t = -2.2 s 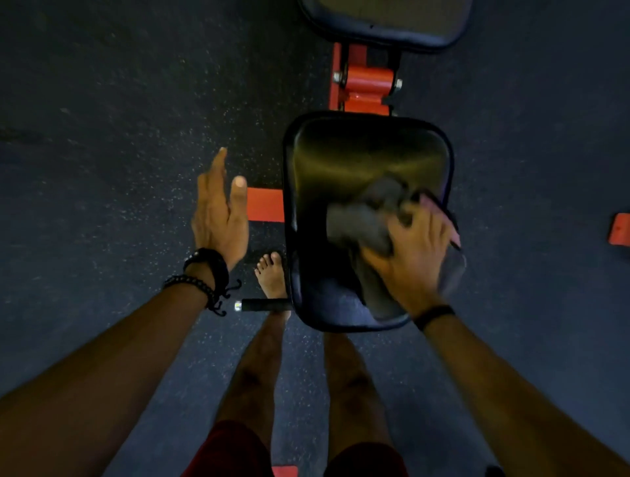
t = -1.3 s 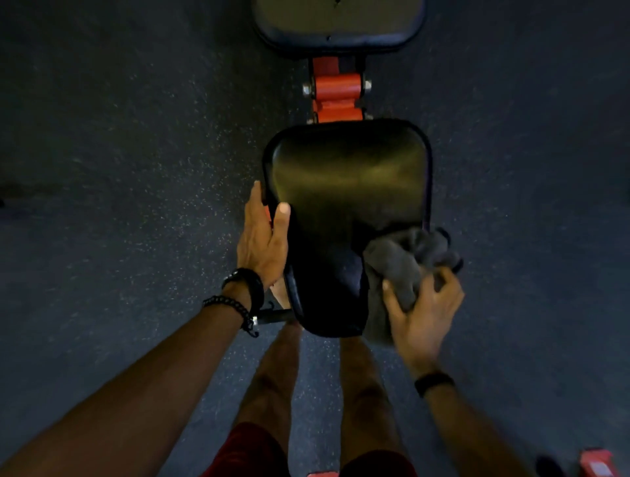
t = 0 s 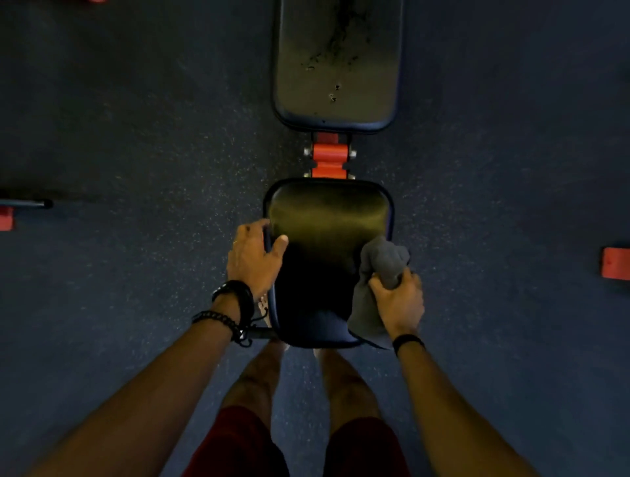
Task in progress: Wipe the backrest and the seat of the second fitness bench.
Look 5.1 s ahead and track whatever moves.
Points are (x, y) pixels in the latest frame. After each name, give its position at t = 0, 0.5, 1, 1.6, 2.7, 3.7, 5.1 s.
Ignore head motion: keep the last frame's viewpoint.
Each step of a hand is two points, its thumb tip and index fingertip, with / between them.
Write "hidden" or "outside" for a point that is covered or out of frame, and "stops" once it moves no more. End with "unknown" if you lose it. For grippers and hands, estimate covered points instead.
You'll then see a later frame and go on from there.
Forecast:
grey cleaning cloth with pink side: (380, 287) (417, 252) (436, 133) (301, 25) (302, 44) (349, 91) (390, 4)
left hand: (284, 236)/(268, 222) (310, 260)/(281, 227) (312, 179)/(280, 131) (175, 63)/(159, 22) (229, 74)/(214, 74) (249, 76)/(220, 60) (286, 14)/(270, 37)
right hand: (367, 279)/(389, 277) (381, 244)/(405, 216) (392, 103)/(435, 72) (260, 75)/(319, 38) (266, 74)/(270, 63) (334, 147)/(313, 109) outside

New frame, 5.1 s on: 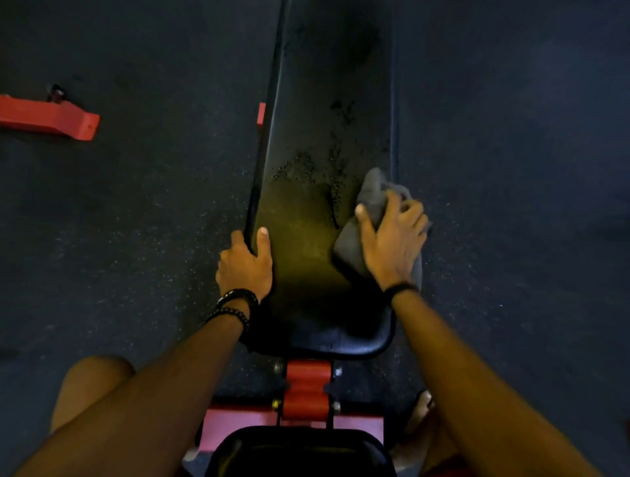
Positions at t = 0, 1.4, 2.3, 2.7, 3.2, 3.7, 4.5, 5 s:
grey cleaning cloth with pink side: (379, 224) (368, 177) (362, 247) (367, 191) (351, 294) (380, 146) (388, 132) (383, 187)
left hand: (261, 228)/(243, 238) (263, 226)/(240, 229) (265, 229)/(242, 221) (263, 228)/(240, 218) (264, 231)/(238, 214) (289, 181)/(266, 151) (293, 176)/(267, 143) (292, 176)/(266, 142)
right hand: (361, 207)/(387, 198) (327, 156)/(339, 143) (315, 242)/(329, 223) (332, 166)/(345, 154) (301, 310)/(306, 284) (352, 131)/(362, 121) (368, 122)/(394, 105) (359, 188)/(384, 170)

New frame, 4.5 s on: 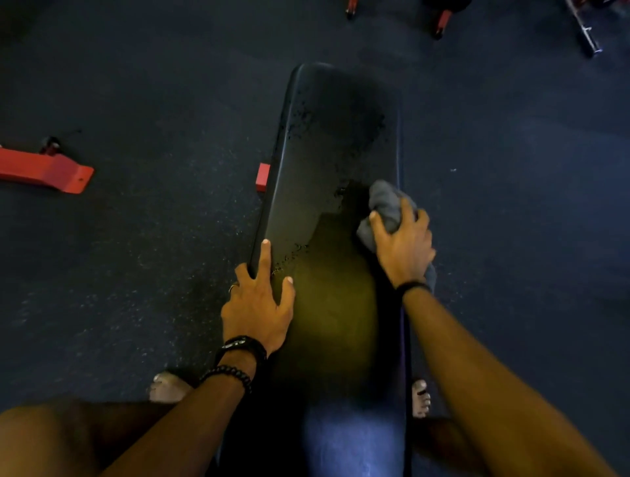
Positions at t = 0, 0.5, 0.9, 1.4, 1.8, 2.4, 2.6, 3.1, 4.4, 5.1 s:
grey cleaning cloth with pink side: (394, 226) (390, 292) (391, 196) (328, 220) (282, 283) (258, 309) (264, 316) (271, 288) (387, 156) (387, 154)
left hand: (289, 275)/(263, 238) (288, 274)/(261, 236) (289, 272)/(261, 235) (209, 261)/(190, 242) (162, 246)/(164, 234) (147, 248)/(159, 237) (164, 244)/(176, 239) (175, 250)/(176, 246) (313, 141)/(273, 142) (313, 140)/(270, 141)
right hand: (374, 215)/(399, 197) (364, 293)/(390, 270) (364, 179)/(385, 171) (278, 220)/(294, 191) (230, 332)/(236, 296) (201, 378)/(214, 348) (222, 380)/(226, 348) (221, 344)/(226, 317) (375, 147)/(391, 135) (375, 150)/(394, 137)

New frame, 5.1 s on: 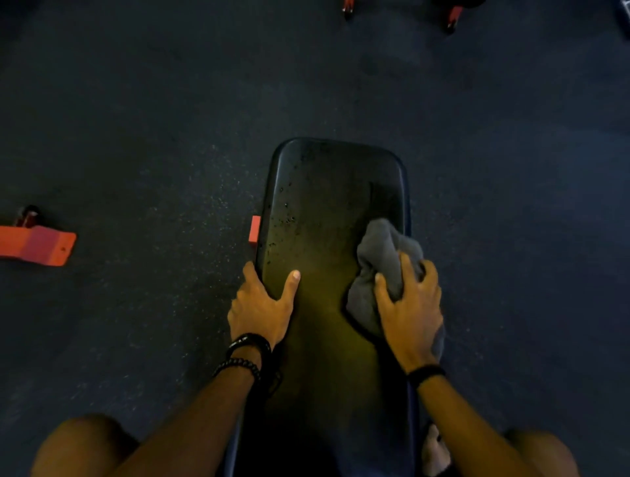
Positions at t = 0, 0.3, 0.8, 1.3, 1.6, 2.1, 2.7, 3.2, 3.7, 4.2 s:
grey cleaning cloth with pink side: (392, 280) (393, 200) (349, 221) (292, 303) (283, 201) (276, 196) (344, 188) (391, 223) (392, 252) (392, 240)
left hand: (299, 269)/(248, 260) (296, 263)/(248, 253) (264, 257)/(254, 253) (191, 253)/(183, 235) (202, 275)/(176, 252) (192, 273)/(177, 259) (244, 259)/(233, 246) (297, 219)/(259, 199) (313, 226)/(287, 193) (318, 231)/(297, 199)
right hand: (376, 279)/(401, 253) (386, 197)/(404, 180) (306, 219)/(319, 196) (247, 334)/(243, 304) (242, 225)/(255, 208) (237, 216)/(254, 203) (310, 191)/(323, 173) (374, 212)/(392, 190) (364, 239)/(384, 215) (363, 235)/(384, 211)

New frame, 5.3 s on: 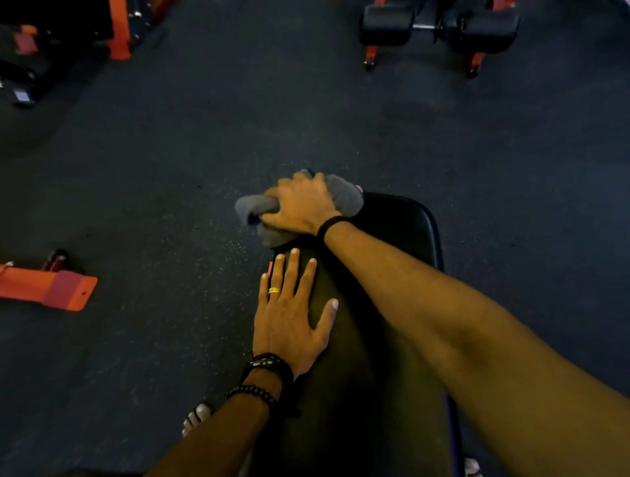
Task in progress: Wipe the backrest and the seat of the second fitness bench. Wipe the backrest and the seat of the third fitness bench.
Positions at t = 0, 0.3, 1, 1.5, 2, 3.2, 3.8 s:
grey cleaning cloth with pink side: (300, 207) (419, 236) (286, 228) (352, 200) (421, 284) (488, 312) hidden
left hand: (333, 297)/(311, 257) (333, 300)/(311, 259) (297, 278)/(252, 249) (316, 289)/(278, 252) (325, 291)/(300, 256) (357, 266)/(323, 247) unknown
right hand: (262, 217)/(270, 203) (402, 233)/(429, 214) (256, 250)/(266, 240) (311, 202)/(342, 206) (396, 300)/(421, 273) (450, 301)/(449, 263) unknown

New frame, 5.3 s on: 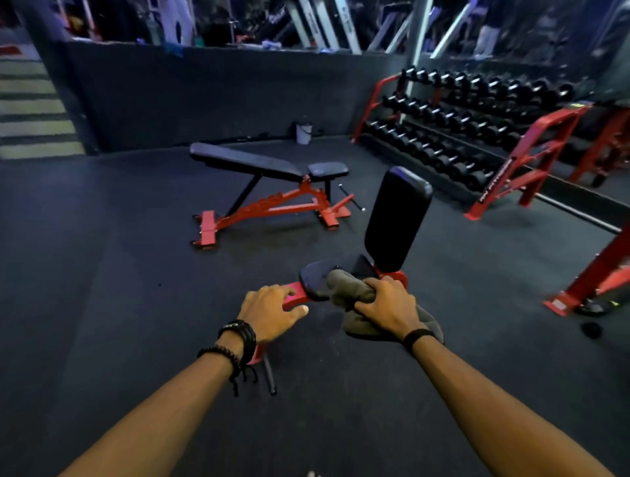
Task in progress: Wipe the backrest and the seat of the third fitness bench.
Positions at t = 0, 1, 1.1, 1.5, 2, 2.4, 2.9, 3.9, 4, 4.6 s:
grey cleaning cloth with pink side: (379, 310) (410, 174) (416, 167) (401, 173) (407, 177) (418, 184) (415, 181) (415, 216) (410, 231) (406, 244)
left hand: (308, 307)/(294, 294) (362, 165)/(359, 167) (368, 165)/(365, 165) (373, 158)/(368, 161) (384, 151)/(380, 157) (392, 158)/(389, 163) (411, 158)/(412, 164) (422, 183)/(436, 191) (422, 185)/(436, 192) (421, 189)/(433, 195)
right hand: (356, 302)/(359, 289) (399, 169)/(410, 164) (404, 163)/(418, 158) (383, 170)/(392, 163) (392, 172)/(399, 161) (405, 185)/(418, 172) (402, 170)/(419, 170) (430, 210)/(425, 221) (425, 227)/(415, 236) (416, 244)/(413, 255)

